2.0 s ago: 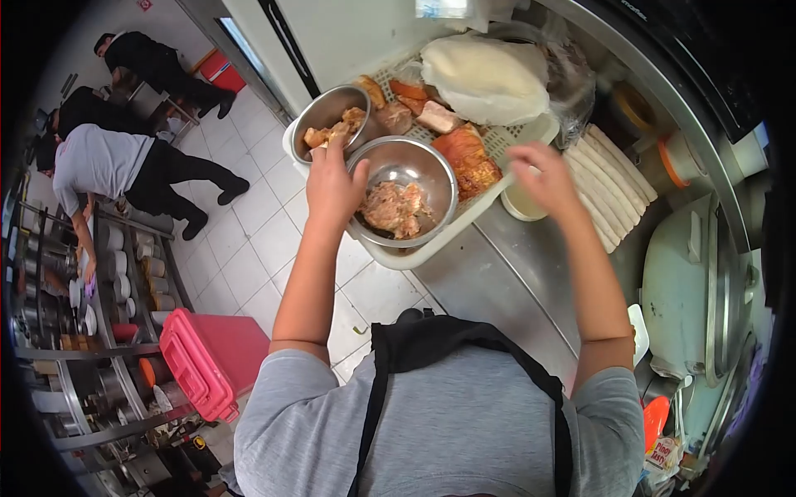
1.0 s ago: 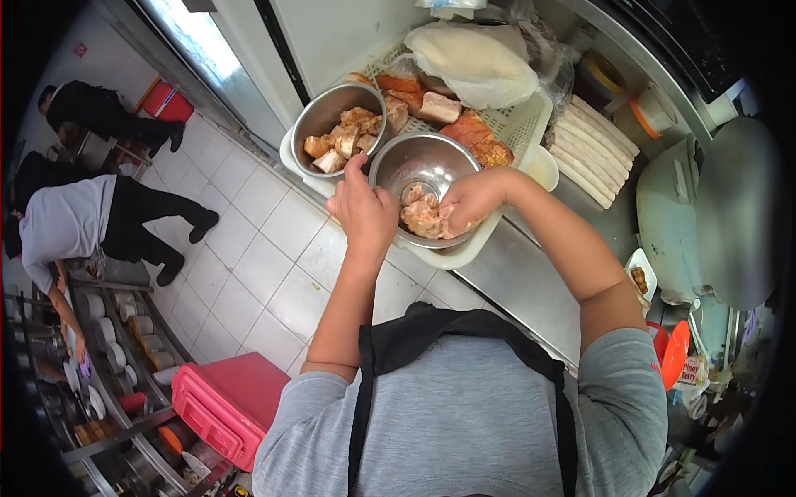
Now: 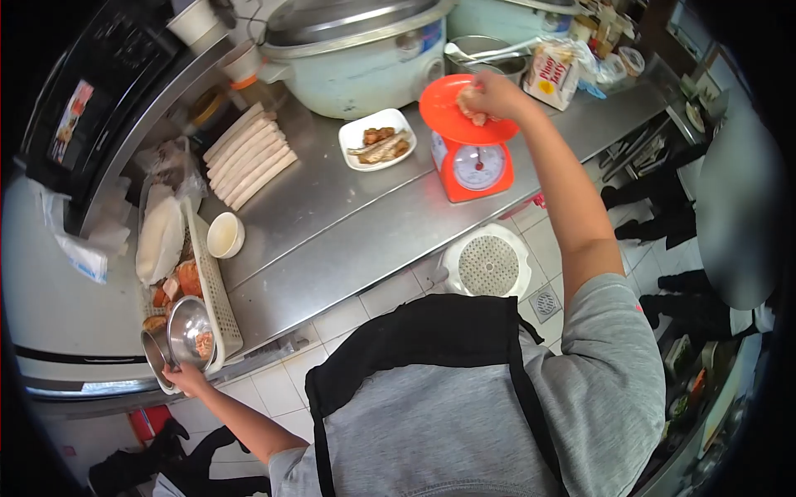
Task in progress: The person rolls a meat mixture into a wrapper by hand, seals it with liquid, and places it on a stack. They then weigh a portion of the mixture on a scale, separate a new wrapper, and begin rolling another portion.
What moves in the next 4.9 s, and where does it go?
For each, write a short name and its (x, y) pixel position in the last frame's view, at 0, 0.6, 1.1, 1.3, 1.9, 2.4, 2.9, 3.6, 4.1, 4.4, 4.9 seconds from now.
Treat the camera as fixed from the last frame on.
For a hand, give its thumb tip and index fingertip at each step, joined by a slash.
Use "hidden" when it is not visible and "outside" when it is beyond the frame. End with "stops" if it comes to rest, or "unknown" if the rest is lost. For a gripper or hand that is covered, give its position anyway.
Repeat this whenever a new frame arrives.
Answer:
thin round spring roll wrapper: (159, 239) (159, 239) (159, 239) (159, 239) (159, 239) (159, 239) (160, 240) (168, 241) (346, 245) (356, 223) (352, 245)
thin round spring roll wrapper: (159, 239) (159, 239) (159, 239) (159, 239) (159, 239) (159, 239) (160, 240) (168, 241) (346, 245) (356, 223) (350, 246)
left hand: (180, 364)/(164, 364) (184, 367)/(167, 369) (185, 366)/(168, 366) (186, 366)/(167, 366) (185, 367)/(169, 367) (171, 348)/(152, 344) (155, 273)/(159, 280) (125, 223)/(133, 222) (297, 229)/(297, 227) (294, 239)/(292, 236) (308, 240)/(317, 235)
right hand: (466, 102)/(474, 89) (484, 101)/(493, 81) (490, 112)/(489, 93) (484, 106)/(481, 94) (512, 72)/(503, 72) (413, 59)/(404, 65) (179, 318)/(178, 311) (141, 245)/(139, 230) (313, 217)/(319, 221) (355, 194)/(356, 193) (341, 221)/(349, 221)

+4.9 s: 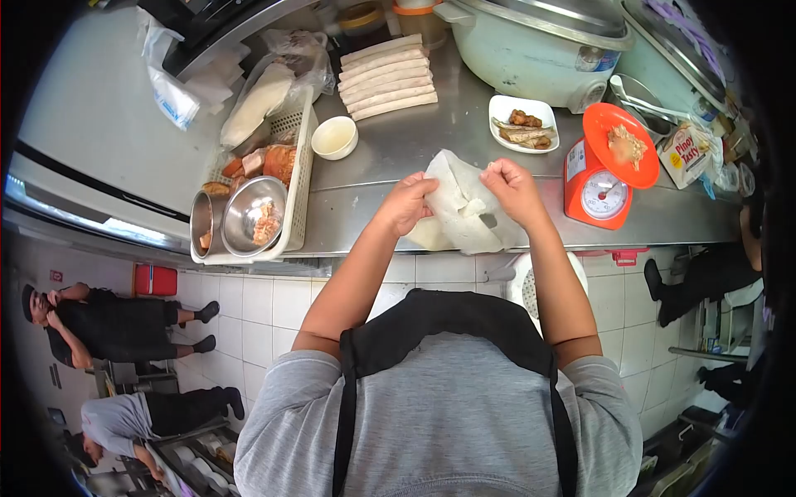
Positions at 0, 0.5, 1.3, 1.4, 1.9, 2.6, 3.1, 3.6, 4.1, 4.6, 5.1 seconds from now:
thin round spring roll wrapper: (463, 205) (454, 189) (449, 201) (447, 195) (441, 209) (444, 185) (441, 208) (441, 196) (442, 166) (453, 204) (476, 187)
thin round spring roll wrapper: (460, 205) (451, 188) (445, 201) (442, 195) (437, 209) (441, 184) (437, 208) (437, 196) (438, 166) (453, 204) (476, 187)
left hand: (438, 178)/(447, 178) (435, 148)/(435, 151) (426, 172)/(418, 170) (414, 165)/(408, 168) (427, 171)/(423, 172) (399, 143)/(401, 153) (414, 161)/(415, 163) (411, 151)/(410, 161) (384, 154)/(388, 159) (454, 164)/(458, 161) (500, 147)/(502, 153)
right hand: (479, 177)/(484, 181) (466, 165)/(463, 168) (444, 169)/(447, 174) (453, 169)/(455, 174) (438, 168)/(444, 169) (472, 160)/(477, 162) (441, 158)/(450, 160) (447, 154)/(454, 154) (483, 145)/(487, 148) (461, 190)/(482, 157) (544, 176)/(546, 183)

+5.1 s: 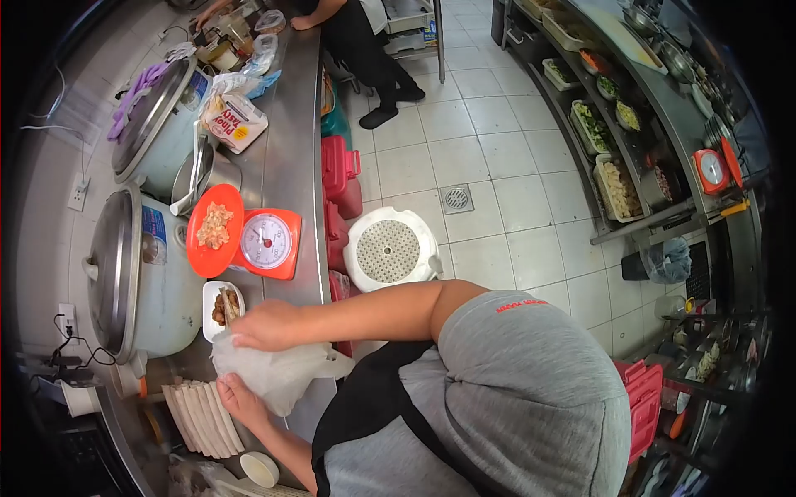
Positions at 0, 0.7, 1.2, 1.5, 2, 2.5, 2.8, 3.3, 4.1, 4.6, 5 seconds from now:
thin round spring roll wrapper: (276, 370) (268, 434) (315, 470) (310, 469) (279, 470) (271, 460) (284, 452) (283, 433) (258, 439) (273, 434) (252, 439)
thin round spring roll wrapper: (276, 370) (271, 425) (315, 469) (310, 467) (282, 465) (275, 455) (289, 445) (287, 426) (263, 433) (278, 428) (259, 442)
left hand: (227, 374)/(233, 369) (272, 433)/(266, 422) (263, 479)/(264, 478) (268, 485)/(271, 484) (257, 492)/(264, 489) (281, 480)/(281, 476) (259, 440)/(251, 433) (246, 421)/(247, 422) (260, 456)/(259, 454) (238, 425)/(238, 426) (233, 462)/(236, 463)
right hand: (237, 346)/(246, 337) (250, 434)/(247, 429) (272, 466)/(258, 461) (256, 472)/(253, 462) (255, 454)/(253, 444) (245, 447)/(245, 439) (257, 448)/(255, 443) (246, 427)/(244, 419) (229, 430)/(229, 422) (241, 431)/(232, 416) (212, 406)/(219, 399)

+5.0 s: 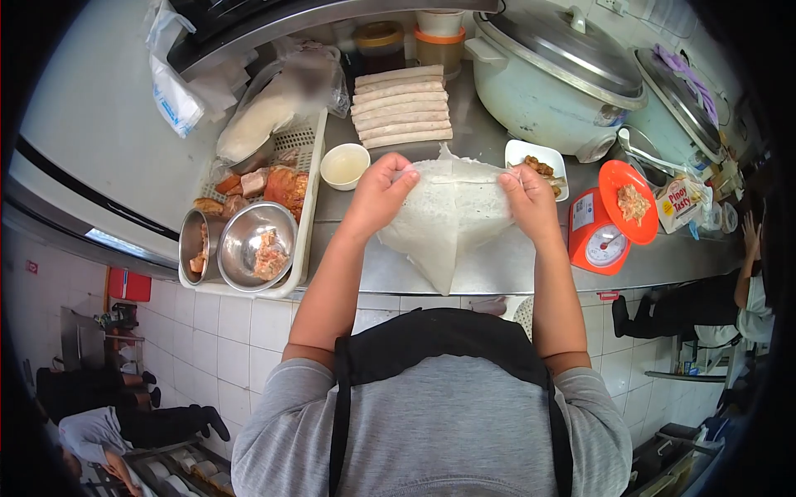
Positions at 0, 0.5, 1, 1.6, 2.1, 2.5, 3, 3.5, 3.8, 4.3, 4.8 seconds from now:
thin round spring roll wrapper: (453, 214) (446, 233) (459, 219) (457, 202) (485, 186) (537, 193) (497, 193) (429, 159) (434, 231) (472, 221) (424, 235)
thin round spring roll wrapper: (438, 214) (439, 233) (452, 219) (418, 207) (388, 197) (295, 191) (253, 234) stops
left hand: (416, 175)/(411, 175) (442, 197)/(444, 196) (456, 183)/(451, 186) (377, 163)/(380, 174) (325, 158)/(337, 164) (246, 157)/(256, 161) (301, 194)/(262, 152) (366, 205)/(362, 188) (410, 282)/(419, 275) (436, 259)/(425, 228) (362, 243)/(350, 239)
right hand: (501, 176)/(502, 183) (460, 213)/(458, 209) (481, 181)/(487, 180) (502, 167)/(504, 169) (538, 149)/(538, 151) (568, 137)/(568, 142) (513, 145)/(518, 148) (495, 129)/(495, 127) (496, 235)/(494, 232) (466, 133)/(457, 124) (472, 265)/(485, 257)

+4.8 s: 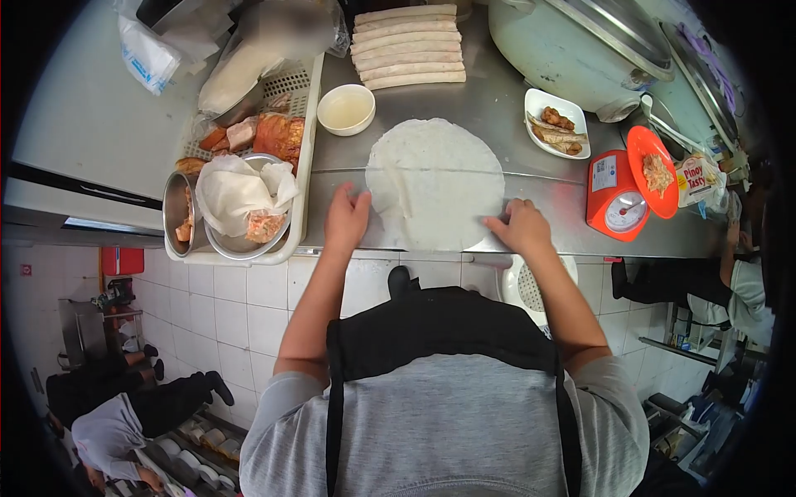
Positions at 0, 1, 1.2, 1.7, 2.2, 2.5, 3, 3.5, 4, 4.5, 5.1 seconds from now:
portion of minced meat mixture: (658, 173) (658, 173) (658, 173) (651, 166) (589, 156) (463, 195) (454, 192) (464, 194) (453, 191) (461, 194) (461, 192)
thin round spring roll wrapper: (435, 185) (454, 187) stops
left hand: (368, 195)/(353, 191) (416, 222)/(404, 208) (415, 225)/(405, 211) (429, 239)/(425, 213) (407, 223)/(401, 199) (454, 207)/(456, 173) (447, 202)/(453, 180) (450, 202)/(455, 180) (446, 201)/(453, 175) (449, 201)/(460, 175) (454, 201)/(462, 176)
right hand: (491, 221)/(504, 212) (514, 193)/(523, 180) (541, 194)/(552, 176) (646, 165)/(658, 150) (592, 143)/(585, 131) (448, 179)/(457, 191) (459, 199)/(465, 188) (466, 197)/(471, 184) (449, 209)/(456, 188) (462, 206)/(468, 186) (460, 205)/(467, 186)

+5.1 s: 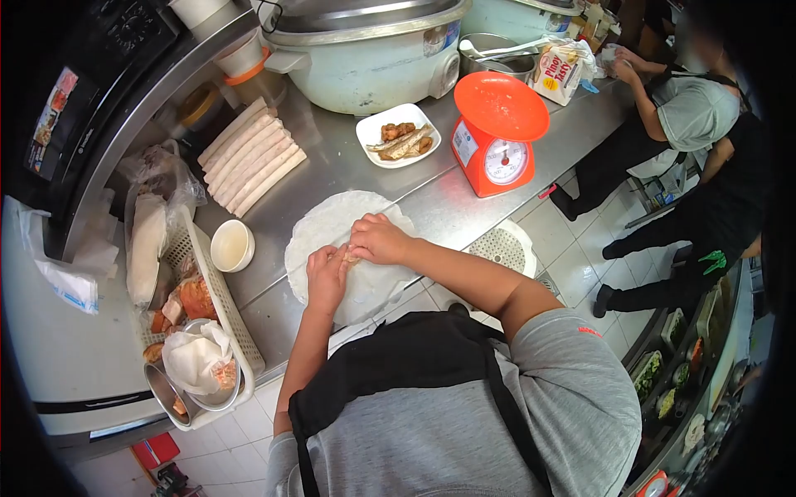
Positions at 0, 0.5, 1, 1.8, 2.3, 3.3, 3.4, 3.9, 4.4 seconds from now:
portion of minced meat mixture: (350, 256) (349, 255) (349, 254) (363, 246) (368, 241) (361, 249) stops
left hand: (349, 267)/(341, 243) (344, 270)/(337, 250) (349, 262)/(343, 244) (361, 256)/(353, 237) (368, 252)/(362, 236) (379, 242)/(374, 229) (377, 244)/(372, 232) (382, 242)/(377, 223) (385, 240)/(381, 227)
right hand: (354, 267)/(351, 247) (354, 263)/(350, 250) (356, 257)/(353, 245) (370, 257)/(364, 241) (373, 250)/(372, 239) (383, 240)/(380, 230) (382, 238)/(378, 229) (389, 240)/(383, 227) (393, 232)/(387, 220)

